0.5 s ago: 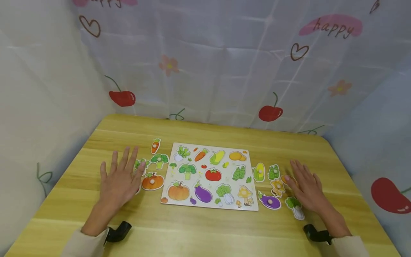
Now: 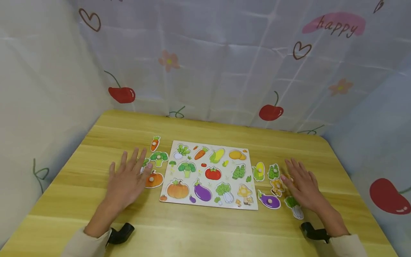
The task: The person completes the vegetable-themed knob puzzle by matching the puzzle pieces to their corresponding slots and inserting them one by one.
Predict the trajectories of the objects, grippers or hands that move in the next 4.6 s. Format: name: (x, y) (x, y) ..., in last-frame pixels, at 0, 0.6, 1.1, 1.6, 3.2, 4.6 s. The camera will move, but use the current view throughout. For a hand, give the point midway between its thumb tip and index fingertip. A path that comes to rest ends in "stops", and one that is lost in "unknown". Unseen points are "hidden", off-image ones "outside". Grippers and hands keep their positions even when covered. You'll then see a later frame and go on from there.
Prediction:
left hand: (150, 157) (164, 166) (174, 178) (176, 184) unknown
right hand: (286, 167) (278, 164) (270, 165) (267, 168) (261, 172) (262, 165)

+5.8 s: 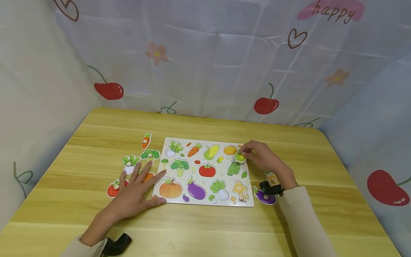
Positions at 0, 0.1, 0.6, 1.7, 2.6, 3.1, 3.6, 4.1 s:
yellow corn puzzle piece: (240, 156) (238, 156) (232, 153) (216, 153) (210, 153) stops
right hand: (244, 155) (242, 154) (235, 152) (218, 152) (212, 153) (211, 153) (211, 151) (218, 149)

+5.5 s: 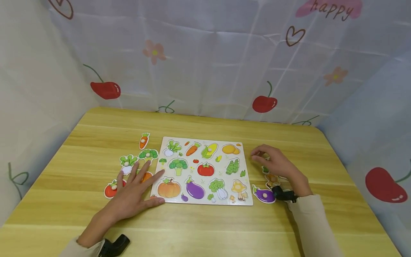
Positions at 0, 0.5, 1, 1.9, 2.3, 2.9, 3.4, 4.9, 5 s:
green pea pod puzzle piece: (267, 166) (267, 166) (267, 166) (268, 166) (267, 165) (267, 163) (262, 160) (243, 166) (242, 166)
right hand: (254, 158) (268, 159) (272, 162) (271, 165) (271, 164) (270, 162) (266, 160) (246, 163) (245, 163)

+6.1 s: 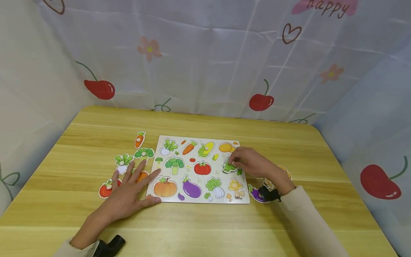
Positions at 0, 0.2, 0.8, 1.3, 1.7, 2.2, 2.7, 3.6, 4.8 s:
right hand: (233, 166) (232, 166) (231, 167) (230, 167) (230, 167) (231, 165) (238, 170) (252, 186) (262, 199)

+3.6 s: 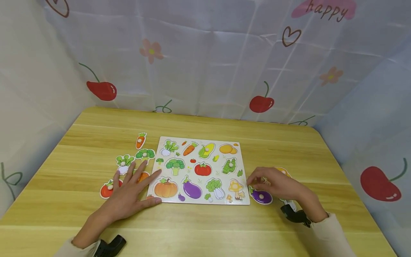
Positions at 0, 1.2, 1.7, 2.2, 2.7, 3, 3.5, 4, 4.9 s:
purple eggplant puzzle piece: (261, 196) (260, 195) (260, 195) (260, 194) (258, 190) (252, 187) (239, 188) (228, 186) (211, 185)
right hand: (252, 187) (262, 200) (262, 200) (261, 199) (257, 194) (251, 190) (239, 190) (226, 188) (209, 188)

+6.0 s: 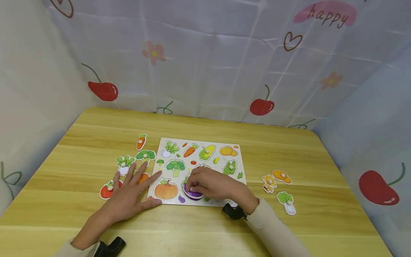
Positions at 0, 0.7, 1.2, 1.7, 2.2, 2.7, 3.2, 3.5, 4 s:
right hand: (191, 191) (190, 193) (190, 193) (194, 189) (200, 187) (209, 185) (223, 182) (232, 182) (246, 180)

